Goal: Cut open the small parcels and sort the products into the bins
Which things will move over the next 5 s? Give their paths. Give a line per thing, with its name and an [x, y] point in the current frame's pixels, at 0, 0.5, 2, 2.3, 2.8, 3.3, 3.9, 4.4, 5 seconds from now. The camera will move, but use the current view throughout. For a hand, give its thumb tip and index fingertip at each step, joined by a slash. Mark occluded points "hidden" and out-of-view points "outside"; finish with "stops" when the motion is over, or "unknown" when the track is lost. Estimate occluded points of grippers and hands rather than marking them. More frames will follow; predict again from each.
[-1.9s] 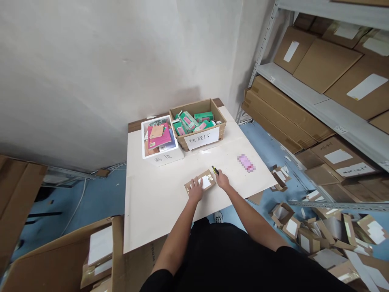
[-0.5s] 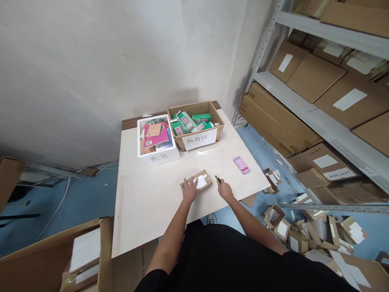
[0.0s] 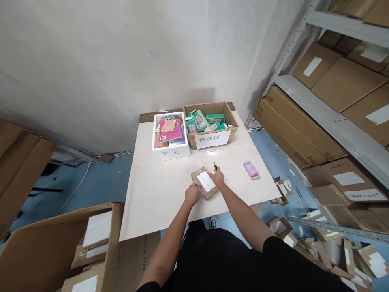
small taped cardboard box: [205, 182] [201, 184] [202, 185] [202, 185] [203, 185] [210, 185] [198, 188] [201, 186] [203, 183]
yellow and black utility knife: [215, 169] [221, 177] [218, 179] [219, 182] [224, 185] [222, 181] [210, 190] [211, 188] [202, 174]
left hand: [198, 192]/[201, 186] [202, 192]/[203, 182] [204, 193]/[203, 185] [204, 193]/[202, 185] [204, 190]/[202, 183] [205, 200]/[208, 189] [198, 199]/[190, 187] [200, 194]/[193, 179] [204, 191]/[197, 176]
right hand: [211, 173]/[216, 170] [215, 183]/[221, 179] [218, 183]/[218, 182] [218, 185]/[219, 185] [220, 187]/[222, 185] [219, 177]/[220, 179] [206, 183]/[206, 185] [208, 184]/[209, 187] [199, 177]/[202, 174]

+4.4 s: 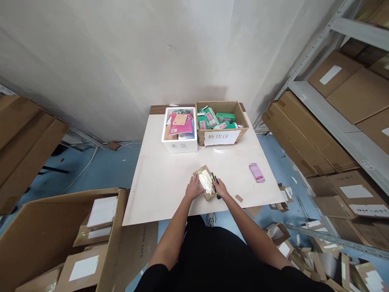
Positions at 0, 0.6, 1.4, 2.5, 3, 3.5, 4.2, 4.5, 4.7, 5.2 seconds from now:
yellow and black utility knife: [215, 184] [207, 170] [223, 182] [227, 184] [228, 191] [225, 177] [217, 187] [224, 170] [230, 170] [226, 176]
left hand: [204, 189]/[198, 174] [208, 187]/[202, 172] [211, 185]/[203, 176] [207, 187]/[206, 179] [207, 187]/[206, 178] [206, 186]/[205, 180] [198, 187]/[205, 176] [205, 189]/[205, 182] [207, 188]/[208, 180] [208, 187]/[208, 178]
right hand: [213, 181]/[213, 183] [205, 172]/[207, 170] [220, 184]/[222, 181] [225, 185]/[226, 186] [225, 190]/[228, 193] [218, 183]/[224, 181] [211, 188]/[217, 186] [217, 176]/[224, 172] [226, 171]/[228, 173] [225, 178]/[226, 179]

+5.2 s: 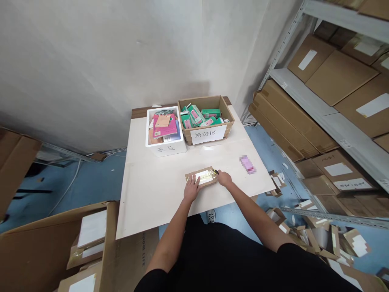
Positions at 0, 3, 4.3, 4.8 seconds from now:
small taped cardboard box: [202, 178] [203, 183] [203, 185] [204, 187]
yellow and black utility knife: [217, 173] [230, 181] stops
left hand: [201, 186]/[200, 177] [201, 188]/[194, 185] [201, 192]/[194, 183] [198, 197]/[194, 187]

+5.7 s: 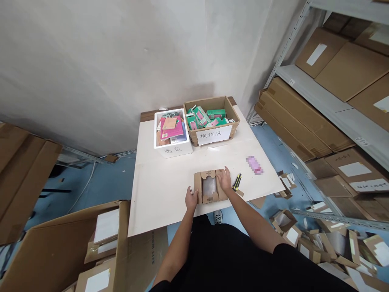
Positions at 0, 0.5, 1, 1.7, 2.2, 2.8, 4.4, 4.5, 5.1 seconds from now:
small taped cardboard box: [210, 187] [211, 185] [211, 184] [213, 184] [212, 184] [176, 183] [166, 186] stops
translucent plastic wrapping: [209, 187] [209, 187] [209, 187] [210, 183] [211, 186] [201, 183] [214, 184] [214, 187] [214, 187]
small orange illustrated product pack: hidden hidden hidden hidden hidden hidden [209, 179] [209, 179] [208, 161]
left hand: [196, 190]/[193, 187] [208, 196]/[208, 195] [213, 198]/[209, 195] [213, 200]/[210, 199] [211, 198]/[210, 200] [172, 198]/[173, 199] [206, 180]/[206, 179] [206, 180]/[205, 178] [201, 172]/[198, 165]
right hand: [218, 175]/[218, 172] [214, 176]/[211, 165] [213, 182]/[209, 174] [210, 193]/[206, 180] [209, 184]/[206, 180] [203, 173]/[202, 171] [214, 194]/[210, 184] [214, 188]/[212, 179] [217, 170]/[215, 161]

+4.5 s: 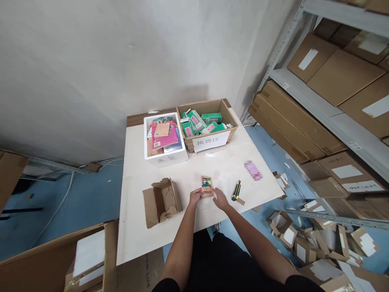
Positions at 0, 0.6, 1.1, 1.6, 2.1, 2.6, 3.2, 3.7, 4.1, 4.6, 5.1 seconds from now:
translucent plastic wrapping: [213, 197] [213, 197] [213, 197] [213, 197] [213, 197] [213, 197] [213, 197] [213, 197] [213, 198] [197, 197] [168, 207]
small orange illustrated product pack: [207, 187] [207, 171] [200, 171] [203, 164] [199, 166] [184, 164] [166, 127] stops
left hand: [206, 191]/[205, 188] [204, 188]/[198, 178] [211, 187]/[200, 174] [210, 188]/[202, 175] [199, 189]/[193, 173] [170, 180]/[169, 170] [154, 148]/[153, 141] [179, 178]/[178, 171] [211, 207]/[202, 197] [186, 210]/[185, 201] [168, 224]/[171, 221]
right hand: [214, 199]/[212, 189] [222, 186]/[218, 174] [216, 198]/[208, 182] [218, 191]/[213, 177] [212, 181]/[209, 170] [190, 171]/[188, 163] [184, 139]/[185, 134] [210, 171]/[208, 164] [217, 207]/[215, 198] [199, 194]/[199, 194] [164, 215]/[160, 206]

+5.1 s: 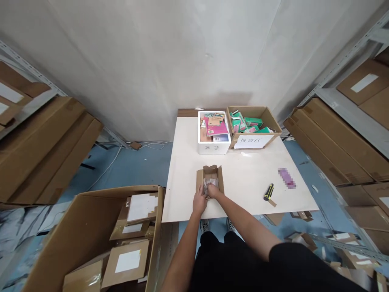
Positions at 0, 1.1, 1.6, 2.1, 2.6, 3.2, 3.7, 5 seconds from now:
small taped cardboard box: [210, 182] outside hidden hidden hidden hidden hidden hidden
translucent plastic wrapping: [210, 183] [383, 246] hidden hidden hidden hidden hidden hidden
left hand: [207, 198]/[209, 197] [359, 247]/[370, 251] [365, 240]/[378, 237] [290, 205]/[297, 197] [178, 236]/[173, 222] [134, 255]/[123, 248] [144, 214]/[136, 213] [126, 225]/[123, 216]
right hand: [206, 189]/[202, 181] [372, 266]/[372, 259] outside [304, 204]/[305, 193] [192, 221]/[183, 210] [135, 231]/[123, 223] [138, 204]/[129, 200] [148, 203]/[141, 194]

